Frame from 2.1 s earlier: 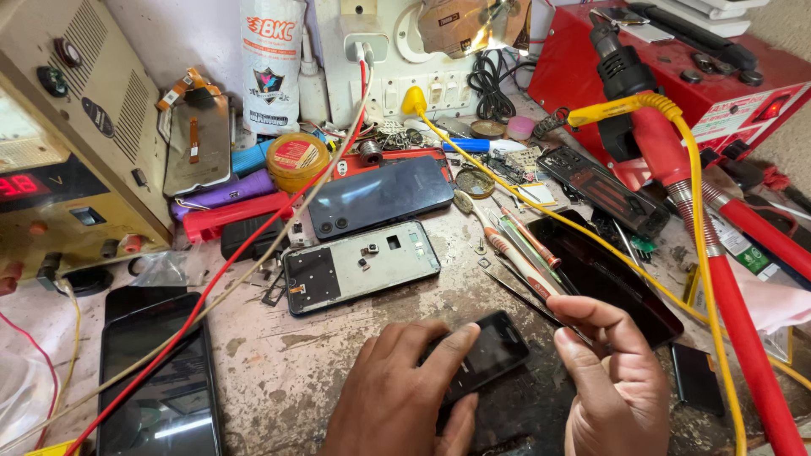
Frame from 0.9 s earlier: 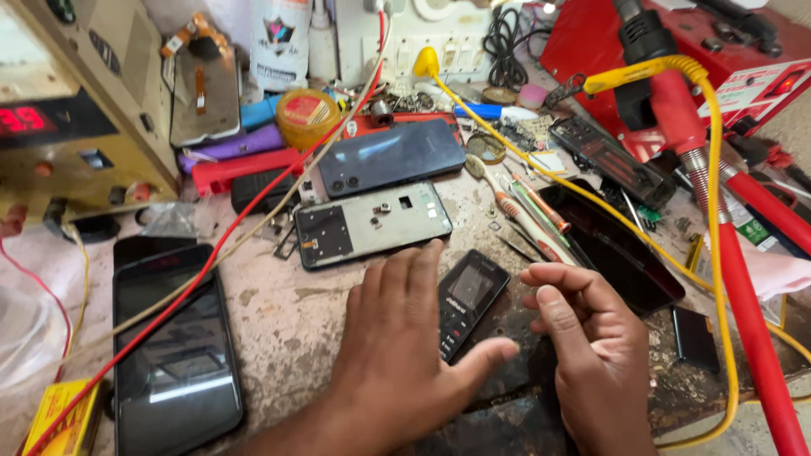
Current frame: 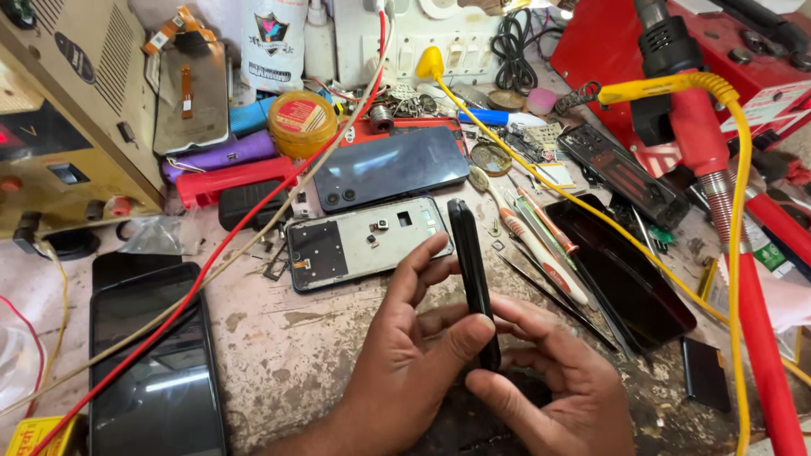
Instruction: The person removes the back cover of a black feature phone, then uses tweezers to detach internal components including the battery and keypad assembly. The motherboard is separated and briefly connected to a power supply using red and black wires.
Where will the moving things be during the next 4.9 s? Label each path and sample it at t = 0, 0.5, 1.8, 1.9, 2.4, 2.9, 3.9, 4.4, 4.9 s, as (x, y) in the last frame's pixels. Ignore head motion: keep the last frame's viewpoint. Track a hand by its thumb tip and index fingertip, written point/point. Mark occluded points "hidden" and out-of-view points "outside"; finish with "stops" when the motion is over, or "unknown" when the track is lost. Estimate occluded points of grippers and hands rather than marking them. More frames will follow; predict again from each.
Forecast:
black feature phone: (474, 284) (481, 292) (509, 307) (506, 301) (461, 291) (464, 297) (484, 308) stops
black phone back cover: hidden hidden (531, 313) (525, 307) (568, 326) (566, 286) stops
black phone battery: hidden hidden hidden hidden (466, 318) (468, 325) (488, 338) stops
left hand: (481, 323)/(445, 240) (481, 336)/(460, 252) (514, 376)/(481, 261) (506, 369)/(478, 254) (459, 325)/(479, 271) (451, 302)/(481, 276) (453, 301)/(493, 309) (457, 304)/(495, 297) (454, 303)/(494, 308)
right hand: (477, 381)/(497, 303) (518, 374)/(505, 319) (517, 379)/(543, 291) (528, 389)/(544, 294) (572, 356)/(594, 304) (524, 354)/(545, 310) (526, 329)/(524, 313) stops

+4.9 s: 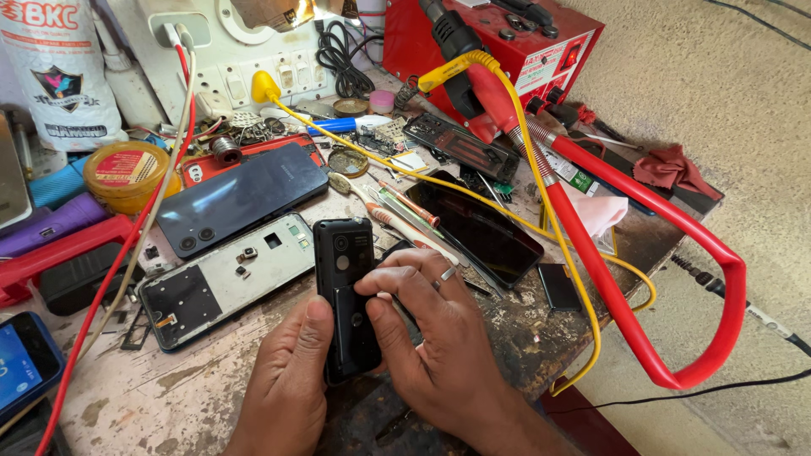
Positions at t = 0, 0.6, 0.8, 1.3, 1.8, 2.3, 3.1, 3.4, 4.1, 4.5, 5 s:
black feature phone: (347, 298) (354, 292) (348, 293) (347, 289) (327, 289) (325, 298) (334, 294) (344, 284) (350, 284) (360, 289) (364, 287)
black phone battery: (356, 323) (356, 336) (348, 332) (340, 326) (333, 320) (334, 324) (343, 318) (353, 313) (360, 312) (366, 316) (368, 313)
left hand: (317, 302)/(365, 292) (329, 310)/(378, 305) (324, 307)/(368, 301) (320, 310)/(369, 308) (297, 299)/(356, 296) (299, 299)/(348, 272) (300, 295)/(346, 267) (320, 289)/(345, 254) (316, 290)/(346, 264) (332, 305)/(354, 267) (331, 310)/(349, 272)
right hand: (374, 305)/(369, 286) (351, 319)/(376, 289) (353, 310)/(370, 284) (342, 320)/(364, 290) (341, 333)/(346, 281) (353, 320)/(352, 254) (377, 305)/(370, 253) (388, 303)/(370, 272) (377, 306)/(384, 267) (383, 294)/(377, 253) (388, 293)/(385, 260)

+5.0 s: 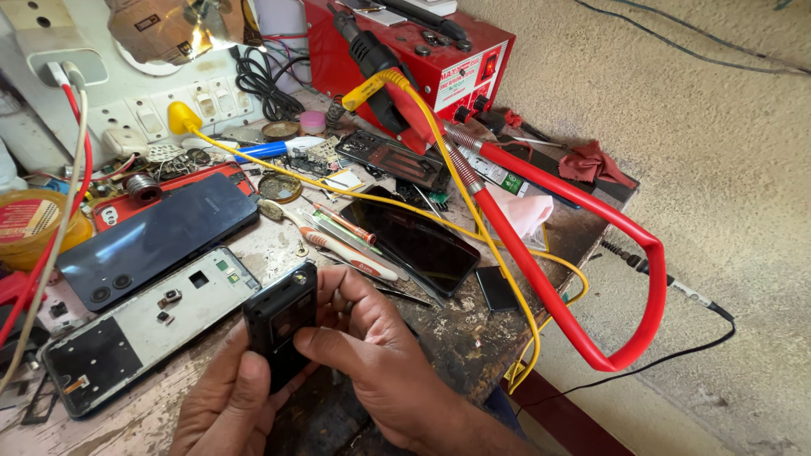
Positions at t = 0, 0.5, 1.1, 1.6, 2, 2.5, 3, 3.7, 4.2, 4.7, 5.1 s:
black feature phone: (284, 328) (310, 333) (254, 325) (232, 317) (248, 336) (237, 337) (241, 328) (272, 341) (271, 361) (284, 345) (273, 332)
black phone battery: (290, 356) (289, 364) (287, 376) (307, 336) (398, 295) (374, 338) (339, 328) hidden hidden hidden hidden
left hand: (252, 358)/(274, 311) (280, 373)/(301, 308) (211, 344)/(255, 297) (203, 339)/(240, 296) (199, 337)/(261, 304) (190, 348)/(239, 301) (190, 352)/(247, 296) (241, 367)/(219, 288) (171, 355)/(217, 316) (218, 359)/(218, 286) (191, 341)/(183, 282)
right hand: (302, 334)/(300, 298) (310, 320)/(309, 282) (297, 380)/(283, 308) (311, 331)/(293, 314) (387, 291)/(381, 253) (354, 354)/(365, 326) (328, 360)/(340, 315) (287, 405)/(309, 305) (281, 416)/(315, 321) (323, 383)/(329, 314) (354, 380)/(328, 315)

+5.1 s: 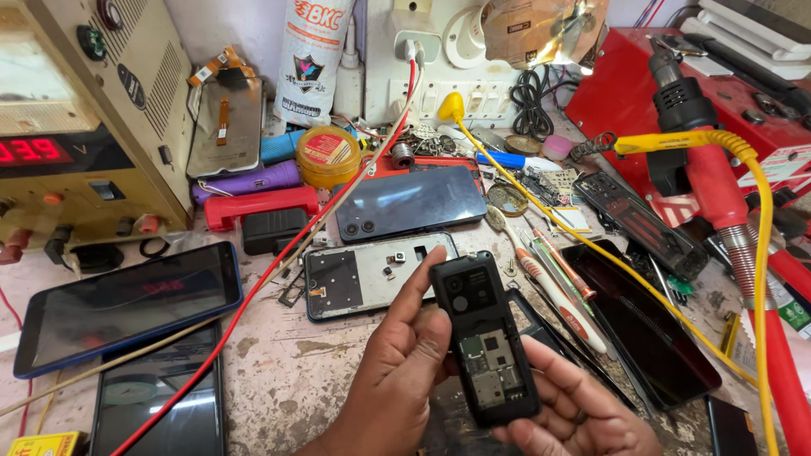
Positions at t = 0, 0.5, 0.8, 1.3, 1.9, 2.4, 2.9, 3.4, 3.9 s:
black feature phone: (484, 339) (481, 342) (484, 337) (470, 335) (472, 341) (475, 345) (479, 350) (492, 342) (501, 352)
left hand: (444, 318)/(442, 257) (441, 315)/(442, 260) (451, 320)/(445, 262) (476, 334)/(431, 248) (481, 335)/(452, 262) (483, 333)/(454, 266) (489, 336)/(460, 274) (511, 371)/(471, 264) (501, 429)/(478, 282)
right hand: (526, 427)/(523, 347) (537, 425)/(523, 350) (516, 437)/(527, 345) (506, 431)/(513, 379) (507, 433)/(505, 409) (514, 423)/(513, 400) (521, 428)/(518, 403) (520, 428)/(533, 386) (516, 424)/(566, 388)

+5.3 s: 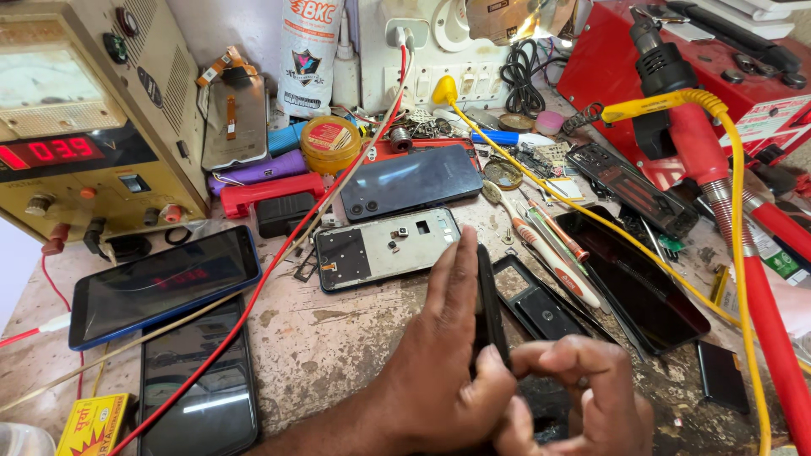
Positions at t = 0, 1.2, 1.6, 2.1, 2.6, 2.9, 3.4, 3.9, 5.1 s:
black feature phone: (489, 317) (474, 343) (474, 341) (496, 296) (493, 269) (530, 300) (527, 332) (522, 338) (508, 329)
left hand: (491, 359)/(456, 228) (458, 300)/(454, 255) (455, 290)/(453, 254) (504, 314)/(458, 240) (482, 294)/(431, 208) (505, 330)/(476, 279) (516, 389)/(525, 289) (515, 388)/(543, 296) (512, 349)/(525, 297)
right hand: (507, 393)/(553, 355) (500, 406)/(501, 382) (497, 410)/(495, 390) (521, 368)/(538, 330) (529, 347)/(545, 295) (556, 360)/(608, 283) (524, 372)/(569, 301) (515, 374)/(559, 299) (494, 367)/(532, 301)

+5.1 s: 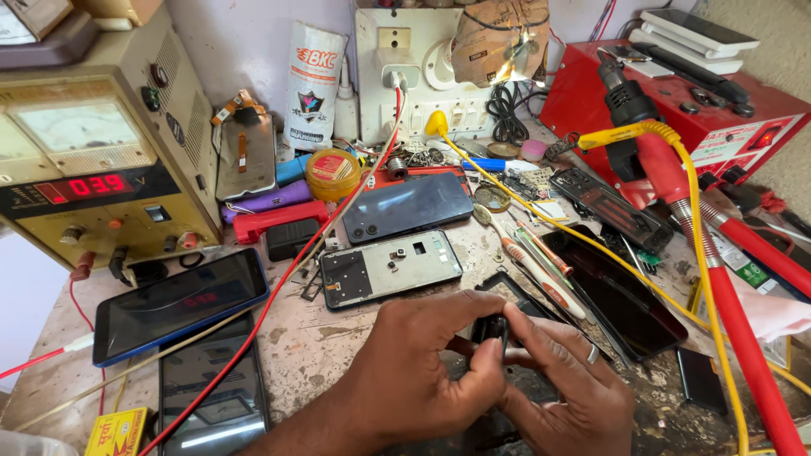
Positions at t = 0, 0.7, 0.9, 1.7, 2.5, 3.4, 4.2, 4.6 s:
black feature phone: (492, 334) (479, 351) (487, 351) (494, 307) (477, 319) (477, 326) (469, 326) (461, 331)
left hand: (493, 349)/(503, 304) (474, 337)/(483, 317) (466, 329)/(479, 313) (500, 355)/(466, 254) (490, 341)/(452, 256) (487, 386)/(451, 257) (471, 355)/(453, 245) (459, 338)/(443, 257)
right hand: (483, 372)/(513, 309) (464, 397)/(500, 305) (480, 397)/(496, 309) (521, 396)/(515, 298) (504, 387)/(504, 337) (497, 384)/(523, 348) (487, 397)/(505, 351) (491, 399)/(481, 355)

